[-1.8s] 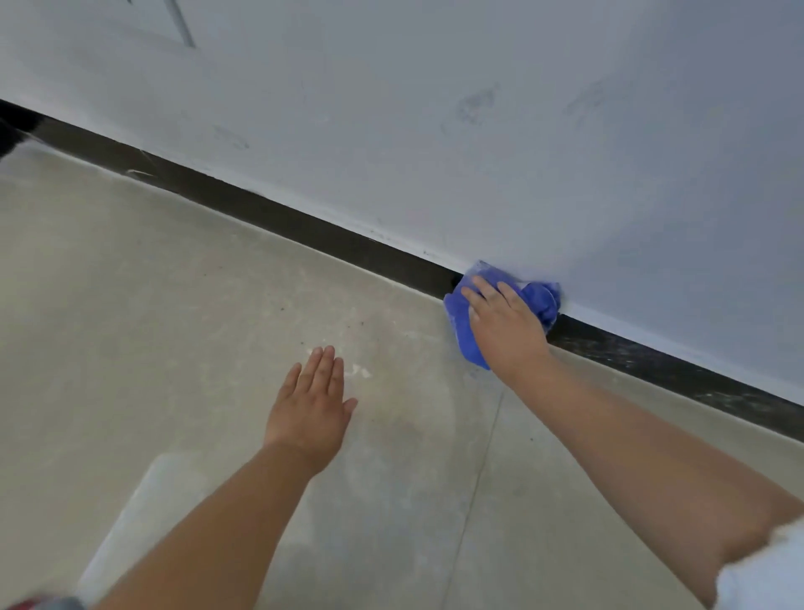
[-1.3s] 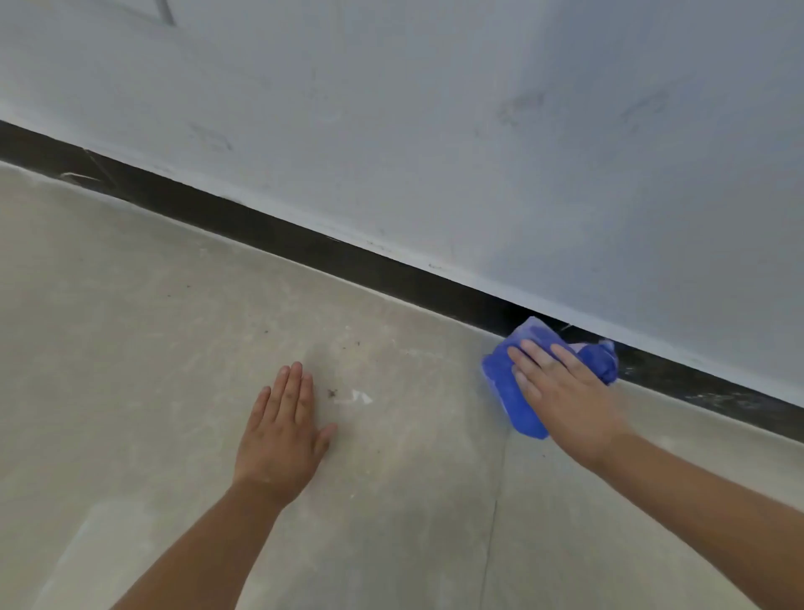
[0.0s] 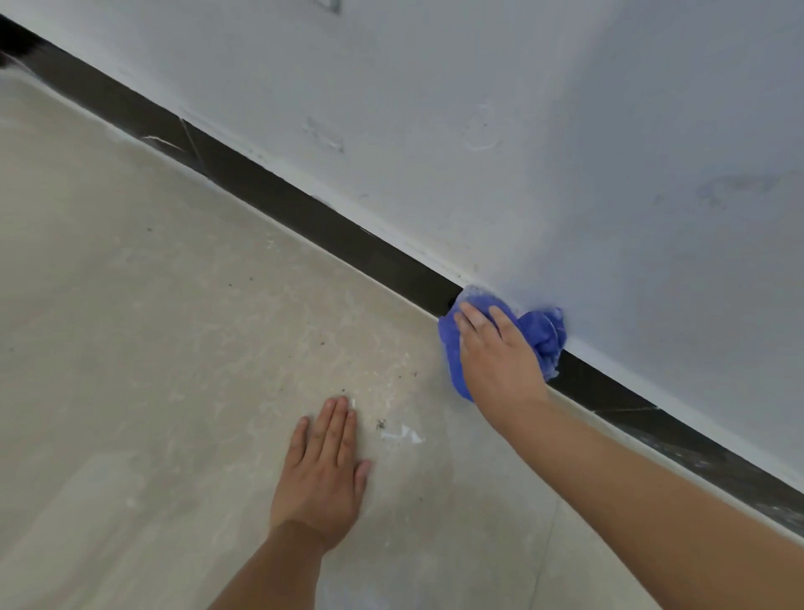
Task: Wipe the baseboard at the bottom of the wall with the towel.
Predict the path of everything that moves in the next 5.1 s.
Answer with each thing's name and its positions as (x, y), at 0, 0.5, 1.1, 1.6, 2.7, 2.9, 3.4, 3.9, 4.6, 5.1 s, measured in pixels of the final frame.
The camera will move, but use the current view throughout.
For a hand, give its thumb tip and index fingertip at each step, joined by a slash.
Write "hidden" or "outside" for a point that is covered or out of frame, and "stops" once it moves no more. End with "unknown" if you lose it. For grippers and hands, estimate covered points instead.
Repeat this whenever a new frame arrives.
blue towel: (499, 340) (679, 469) (628, 429) (802, 560) (721, 535) (654, 455) (730, 479) (737, 499) outside outside
left hand: (363, 438)/(340, 403) (370, 441)/(337, 417) (360, 468)/(337, 426) (561, 584)/(517, 472) (592, 588)/(508, 529) (564, 569)/(501, 546) (555, 558)/(493, 523) (558, 561)/(494, 525) (622, 570)/(552, 510) (706, 606)/(629, 545)
right hand: (468, 356)/(449, 304) (641, 470)/(626, 419) (590, 428)/(574, 378) outside/(769, 538) (701, 551)/(670, 494) (632, 479)/(606, 434) (732, 522)/(703, 488) (720, 518)/(684, 465) outside outside

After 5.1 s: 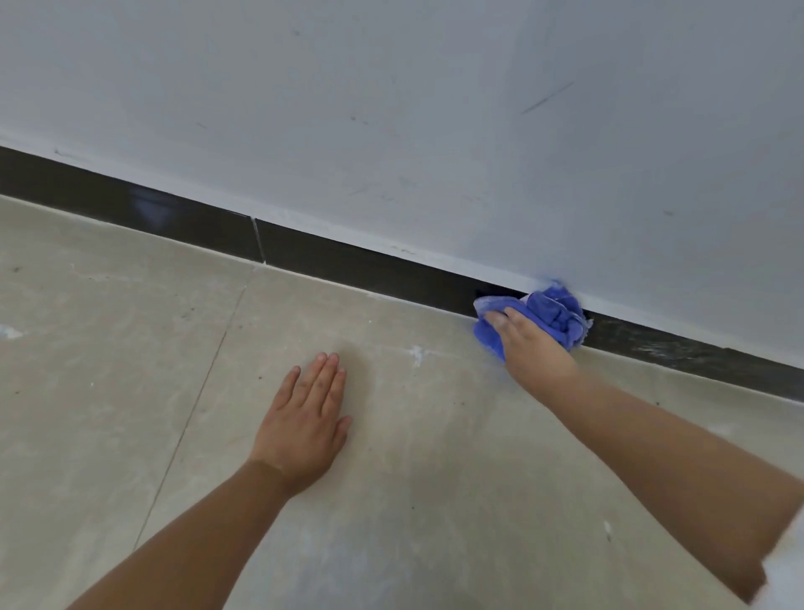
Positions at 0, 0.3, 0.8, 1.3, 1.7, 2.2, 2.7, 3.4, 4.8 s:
blue towel: (533, 321) (609, 365) (570, 339) (629, 374) (543, 335) (542, 335) (606, 350) (569, 341) (675, 409)
left hand: (351, 393)/(320, 375) (376, 389)/(346, 372) (403, 408)/(366, 379) (402, 410)/(365, 379) (405, 411)/(364, 378) (417, 420)/(371, 390) (441, 417)/(398, 384) (430, 416)/(389, 387) (479, 425)/(436, 422)
right hand: (521, 357)/(500, 328) (581, 379)/(562, 345) (585, 385)/(571, 357) (634, 388)/(622, 360) (533, 347)/(508, 313) (532, 348)/(508, 317) (595, 381)/(589, 346) (567, 385)/(555, 367) (667, 427)/(641, 378)

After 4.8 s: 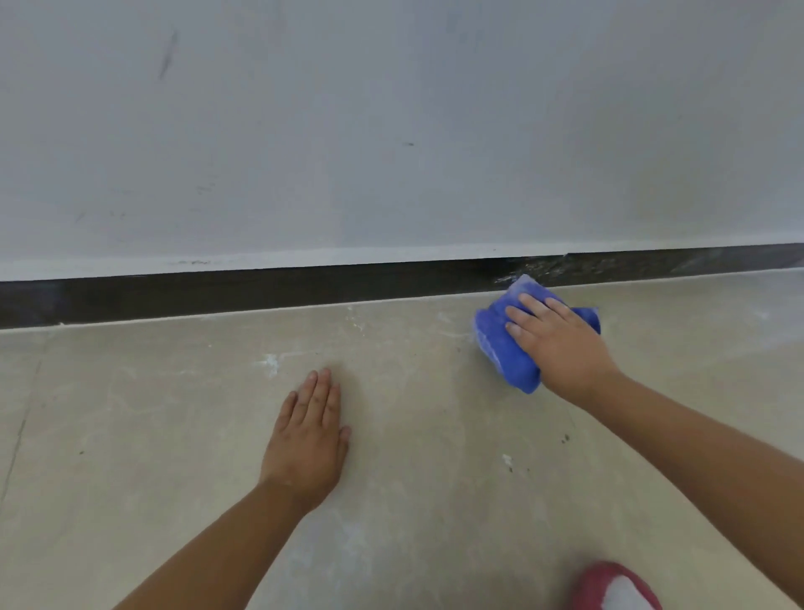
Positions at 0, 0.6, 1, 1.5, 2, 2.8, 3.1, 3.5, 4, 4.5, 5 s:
blue towel: (530, 330) (508, 300) (619, 294) (571, 286) (593, 316) (540, 289) (622, 290) (562, 288) (664, 313) (633, 288) (618, 299)
left hand: (348, 413)/(322, 423) (438, 407)/(411, 410) (432, 394)/(410, 381) (475, 387)/(452, 349) (472, 364)/(456, 323) (473, 380)/(439, 336) unknown
right hand: (528, 350)/(497, 311) (503, 310)/(478, 285) (611, 320)/(587, 290) (566, 291)/(539, 279) (593, 331)/(564, 304) (518, 307)/(495, 285) (598, 307)/(574, 285) (547, 313)/(536, 297) (639, 327)/(622, 315) (622, 298)/(607, 291) (627, 319)/(629, 323)

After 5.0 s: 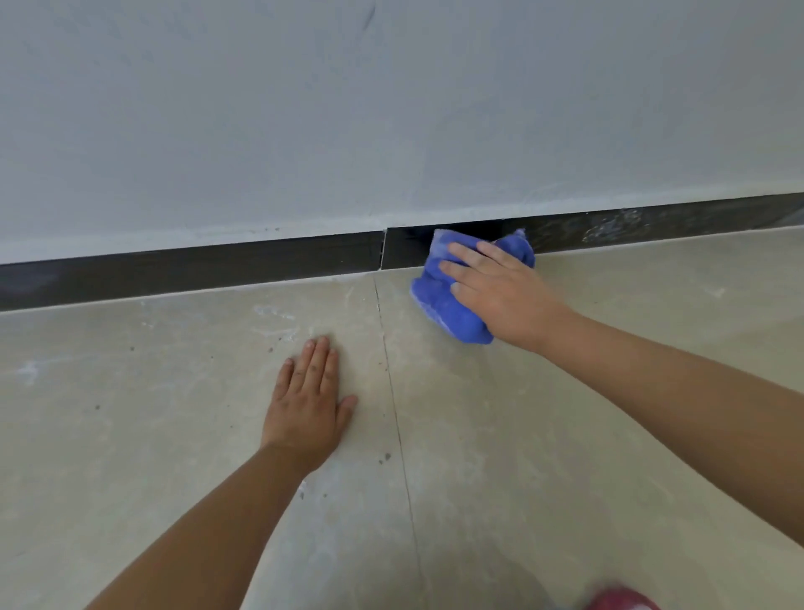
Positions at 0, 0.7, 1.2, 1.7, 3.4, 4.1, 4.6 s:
blue towel: (470, 279) (521, 276) (441, 273) (568, 267) (640, 242) (677, 242) (562, 256)
left hand: (356, 394)/(328, 334) (362, 373)/(329, 356) (358, 377)/(327, 370) (402, 359)/(381, 346) (562, 351)/(477, 312) (518, 339)/(496, 293) (493, 350)/(454, 359)
right hand: (478, 305)/(485, 310) (560, 315)/(529, 294) (424, 286)/(416, 274) (557, 280)/(540, 272) (624, 264)/(597, 255) (658, 251)/(629, 239) (548, 278)/(522, 258)

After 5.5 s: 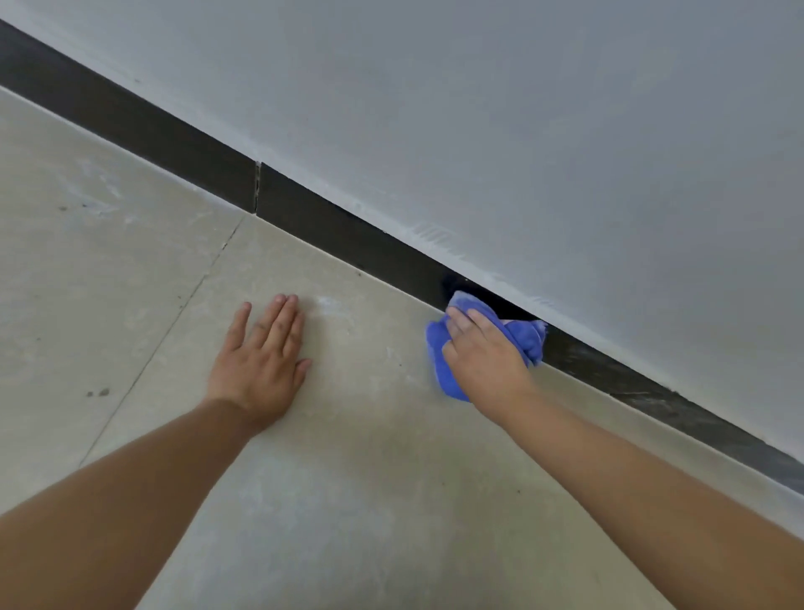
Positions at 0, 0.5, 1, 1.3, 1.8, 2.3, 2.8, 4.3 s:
blue towel: (481, 342) (588, 389) (529, 360) (612, 404) (550, 360) (628, 413) (570, 367) (640, 420)
left hand: (316, 351)/(299, 301) (435, 394)/(410, 349) (464, 425)/(416, 414) (487, 406)/(444, 391) (470, 413)/(460, 367) (471, 414)/(463, 365) (481, 413)/(471, 365) (477, 414)/(464, 367)
right hand: (453, 349)/(445, 333) (560, 396)/(550, 381) (512, 364)/(500, 346) (581, 419)/(584, 394) (528, 372)/(512, 348) (608, 424)/(586, 399) (560, 383)/(534, 355) (641, 454)/(620, 414)

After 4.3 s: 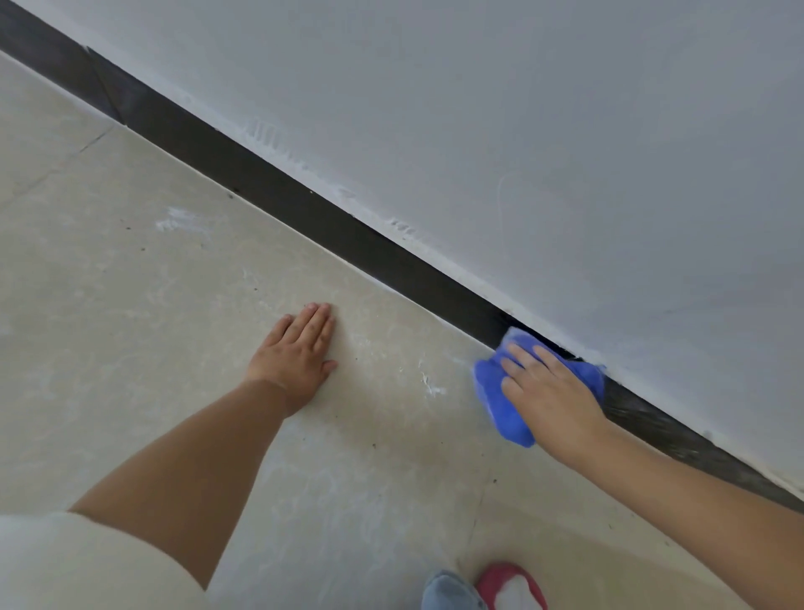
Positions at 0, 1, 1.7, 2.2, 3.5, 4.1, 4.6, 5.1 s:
blue towel: (535, 384) (617, 494) (620, 426) (572, 391) (650, 448) (524, 360) (612, 439) (587, 414)
left hand: (336, 351)/(331, 301) (418, 449)/(426, 393) (443, 447)/(436, 392) (492, 458)/(472, 403) (480, 446)/(454, 394) (456, 441)/(419, 427) (469, 445)/(424, 424) (493, 480)/(459, 445)
right hand: (530, 422)/(515, 377) (606, 551)/(594, 482) (586, 436)/(577, 410) (543, 395)/(532, 368) (615, 457)/(602, 429) (490, 369)/(482, 340) (588, 445)/(578, 412) (566, 423)/(557, 393)

